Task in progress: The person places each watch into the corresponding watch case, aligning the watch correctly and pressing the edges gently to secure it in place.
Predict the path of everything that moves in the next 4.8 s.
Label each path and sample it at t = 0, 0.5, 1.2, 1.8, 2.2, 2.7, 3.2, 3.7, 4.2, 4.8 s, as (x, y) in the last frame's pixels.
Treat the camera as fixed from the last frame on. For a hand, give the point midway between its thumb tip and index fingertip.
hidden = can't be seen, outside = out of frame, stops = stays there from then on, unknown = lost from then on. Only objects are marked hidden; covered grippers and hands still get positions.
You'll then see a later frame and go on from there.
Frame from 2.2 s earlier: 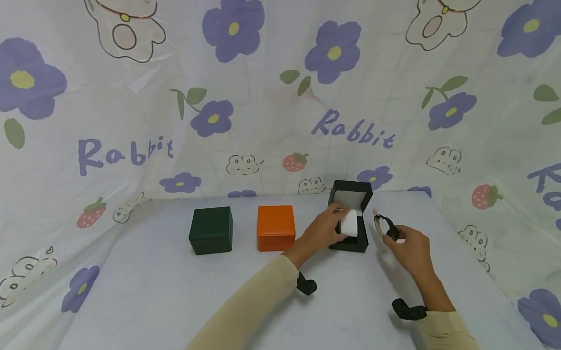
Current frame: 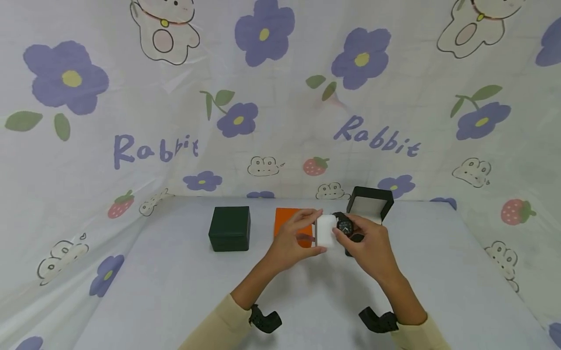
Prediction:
black wristwatch: (345, 227) (336, 228) (332, 227) (330, 225) (330, 225) (325, 226) (323, 223) (324, 222) (325, 228) (326, 231)
white watch cushion: (326, 230) (322, 229) (321, 229) (321, 228) (321, 227) (319, 227) (316, 225) (317, 224) (321, 230) (322, 233)
left hand: (326, 224) (323, 224) (319, 223) (318, 222) (319, 221) (315, 222) (314, 220) (315, 218) (314, 223) (313, 226)
right hand: (336, 220) (328, 222) (331, 223) (331, 222) (331, 222) (328, 226) (327, 225) (328, 223) (327, 226) (326, 231)

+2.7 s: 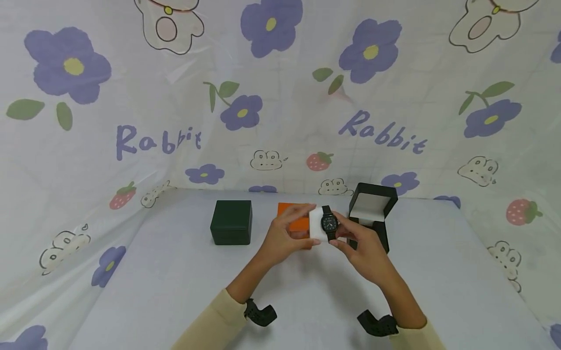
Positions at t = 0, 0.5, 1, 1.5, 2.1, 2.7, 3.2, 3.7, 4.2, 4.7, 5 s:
black wristwatch: (329, 223) (327, 219) (328, 218) (328, 225) (329, 228) (326, 232) (324, 231) (325, 233) (323, 233) stops
white watch cushion: (322, 224) (319, 221) (321, 220) (325, 227) (325, 230) (323, 233) (323, 234) (320, 234) stops
right hand: (331, 223) (331, 222) (331, 220) (330, 223) (329, 228) (326, 231) (325, 229) (323, 225) stops

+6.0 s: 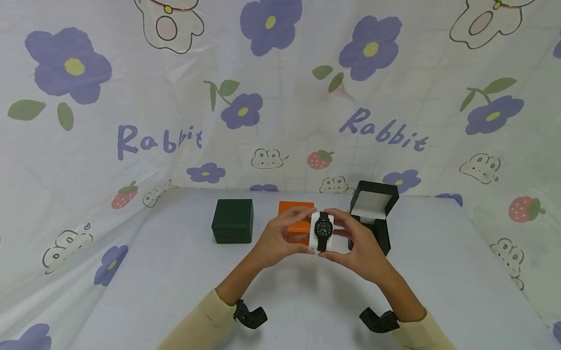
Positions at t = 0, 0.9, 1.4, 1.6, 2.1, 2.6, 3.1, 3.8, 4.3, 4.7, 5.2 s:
black wristwatch: (323, 229) (341, 224) (354, 221) (362, 219) (373, 217) (375, 217) (376, 216) (374, 218) (375, 222) stops
white watch cushion: (322, 231) (335, 229) (349, 226) (357, 225) (367, 224) (370, 222) (372, 222) (371, 225) (372, 227) stops
left hand: (316, 224) (329, 224) (342, 221) (348, 219) (357, 218) (360, 216) (363, 216) (362, 219) stops
right hand: (323, 228) (336, 226) (349, 224) (356, 222) (366, 221) (369, 219) (371, 218) (370, 221) stops

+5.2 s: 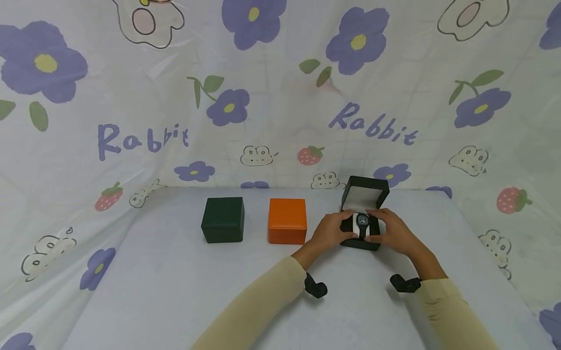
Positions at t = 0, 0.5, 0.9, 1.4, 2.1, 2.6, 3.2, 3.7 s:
black watch case: (363, 214) (363, 214) (362, 215) (362, 214) (362, 221) stops
right hand: (363, 219) (383, 184) (377, 171) (369, 179) (369, 197) (367, 207) (366, 212) (365, 218)

